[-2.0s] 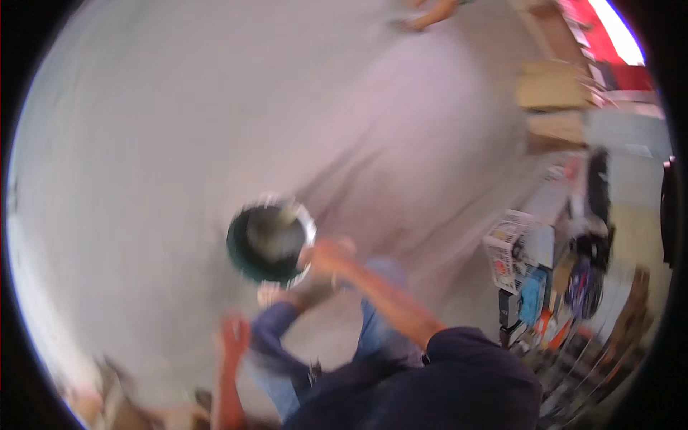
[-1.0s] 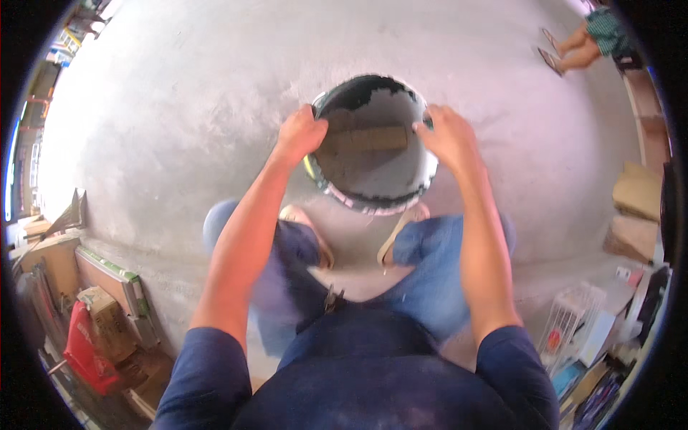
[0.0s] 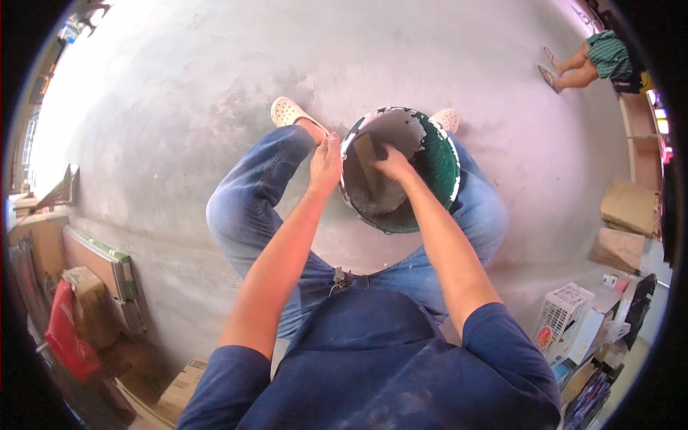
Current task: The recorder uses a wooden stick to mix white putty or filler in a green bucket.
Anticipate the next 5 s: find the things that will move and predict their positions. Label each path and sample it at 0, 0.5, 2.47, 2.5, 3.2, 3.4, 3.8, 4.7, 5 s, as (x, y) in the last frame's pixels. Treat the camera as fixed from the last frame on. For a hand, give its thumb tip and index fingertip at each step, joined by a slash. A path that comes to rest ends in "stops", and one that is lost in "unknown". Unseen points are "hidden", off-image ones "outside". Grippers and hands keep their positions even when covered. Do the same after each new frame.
green bucket with white residue: (399, 170) (397, 167) (392, 158) (391, 157) (389, 153) (386, 153) (384, 151) (403, 166) (393, 160)
flat wooden stick: (371, 164) (367, 163) (395, 206) (395, 205) (396, 181) (428, 180) (403, 194) (385, 189) (382, 183)
left hand: (335, 135)/(338, 139) (331, 133)/(338, 133) (342, 130)/(335, 129) (341, 127)/(335, 128) (321, 118)/(329, 132) (316, 122)/(322, 135) (318, 122)/(323, 136) (345, 115)/(340, 135) (335, 114)/(332, 140)
right hand: (371, 162)/(383, 146) (358, 156)/(374, 133) (427, 226)/(424, 217) (426, 225)/(424, 216) (427, 199)/(422, 185) (455, 200)/(451, 184) (427, 204)/(419, 191) (404, 204)/(400, 193) (397, 198)/(396, 187)

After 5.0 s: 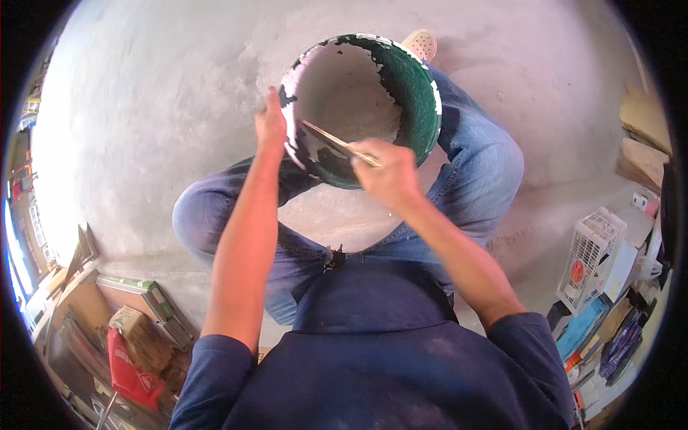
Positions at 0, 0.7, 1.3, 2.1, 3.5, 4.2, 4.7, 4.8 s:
flat wooden stick: (338, 152) (347, 172) (333, 140) (342, 141) (337, 137) (331, 145) (380, 131) (360, 137)
left hand: (275, 87)/(286, 111) (277, 86)/(286, 100) (298, 86)/(298, 96) (291, 86)/(292, 98) stops
right hand: (360, 164)/(357, 151) (369, 177)/(364, 166) (346, 138)/(345, 133) (358, 138)/(355, 135) (352, 125)/(353, 123) (343, 130)/(341, 127) (408, 110)/(405, 106) (382, 125)/(380, 121)

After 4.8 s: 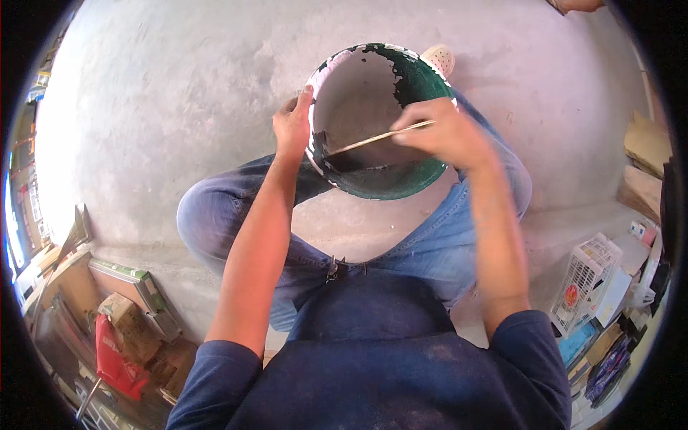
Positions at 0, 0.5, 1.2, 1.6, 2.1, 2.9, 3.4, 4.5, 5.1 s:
flat wooden stick: (378, 148) (368, 153) (365, 141) (356, 150) (361, 154) (352, 136) (358, 161) (372, 184) (384, 174)
left hand: (311, 90)/(310, 101) (309, 89)/(307, 100) (307, 91)/(306, 101) (300, 86)/(308, 105) (298, 80)/(304, 93) (308, 65)/(307, 75) (308, 67)/(309, 73) (296, 78)/(299, 91) (298, 88)/(301, 98)
right hand: (402, 139)/(399, 134) (387, 147)/(387, 140) (393, 135)/(394, 132) (376, 157)/(379, 155) (387, 173)/(380, 155) (371, 167)/(369, 148) (385, 191)/(382, 173) (397, 204)/(390, 186) (420, 189)/(411, 172)

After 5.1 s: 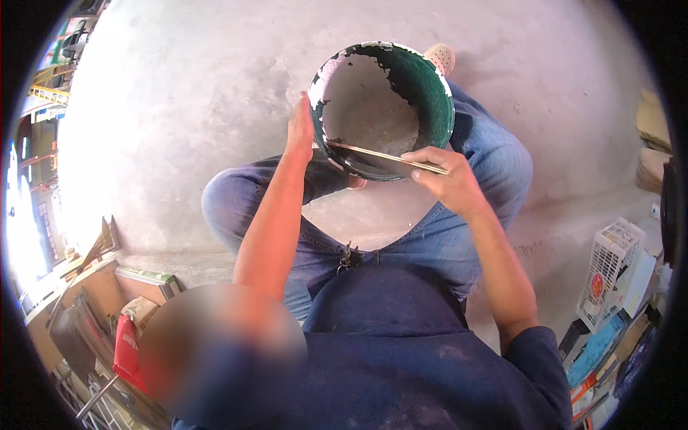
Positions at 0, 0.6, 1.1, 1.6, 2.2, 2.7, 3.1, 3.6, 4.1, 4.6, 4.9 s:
flat wooden stick: (385, 162) (373, 166) (356, 152) (359, 152) (355, 126) (368, 149) (370, 158) (360, 176) (341, 142) (336, 147) (343, 156)
left hand: (306, 95)/(312, 105) (304, 97)/(307, 105) (303, 98)/(305, 103) (302, 100)/(310, 103) (306, 98)/(310, 102) (303, 121)/(316, 123) (306, 88)/(317, 93) (300, 92)/(309, 95) (297, 93)/(306, 98) (310, 99)/(323, 103) (305, 113)/(312, 115)
right hand: (420, 173)/(410, 159) (397, 182)/(390, 166) (376, 166)/(370, 151) (381, 160)/(374, 149) (362, 137)/(364, 129) (403, 160)/(397, 145) (402, 183)/(391, 164) (390, 203)/(379, 185) (359, 171)/(355, 154) (373, 181)/(366, 163) (367, 188)/(359, 169)

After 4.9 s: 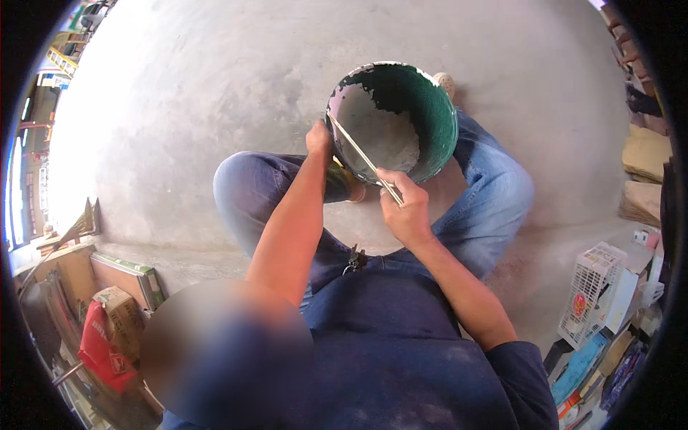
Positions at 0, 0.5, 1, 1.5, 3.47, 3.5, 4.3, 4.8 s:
flat wooden stick: (364, 159) (371, 169) (380, 185) (366, 158) (358, 130) (355, 131) (390, 119) (368, 146)
left hand: (318, 122)/(324, 126) (312, 130)/(319, 137) (326, 80)/(329, 94) (329, 82)/(324, 92) (308, 113)/(319, 118) (308, 113)/(318, 117) (321, 104)/(318, 110) (319, 101)/(325, 102)
right hand: (383, 191)/(379, 173) (397, 199)/(388, 178) (415, 216)/(403, 196) (393, 195)/(386, 174) (372, 179)/(367, 161) (370, 171)/(366, 152) (411, 145)/(411, 126) (393, 174)/(388, 155)

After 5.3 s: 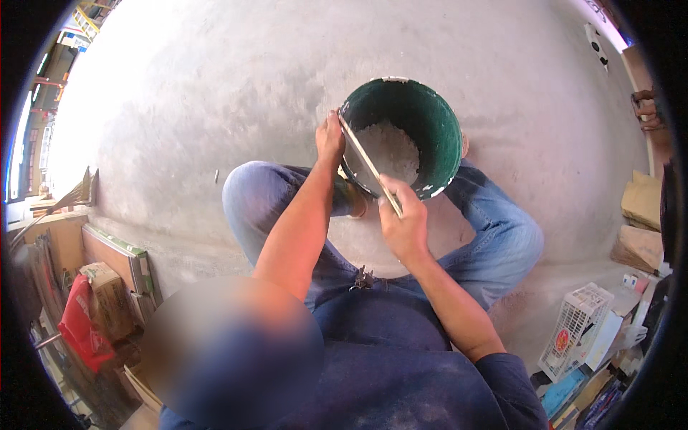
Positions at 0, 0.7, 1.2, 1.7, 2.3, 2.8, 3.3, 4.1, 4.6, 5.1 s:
flat wooden stick: (369, 166) (369, 164) (376, 144) (371, 168) (371, 155) (373, 174) (380, 144) (375, 159) stops
right hand: (385, 191)/(385, 173) (384, 188)/(384, 169) (386, 182)/(387, 163) (387, 194)/(385, 174) (387, 187)/(386, 168) (387, 194)/(386, 176) (395, 175)/(394, 159) (393, 192)/(391, 175) stops

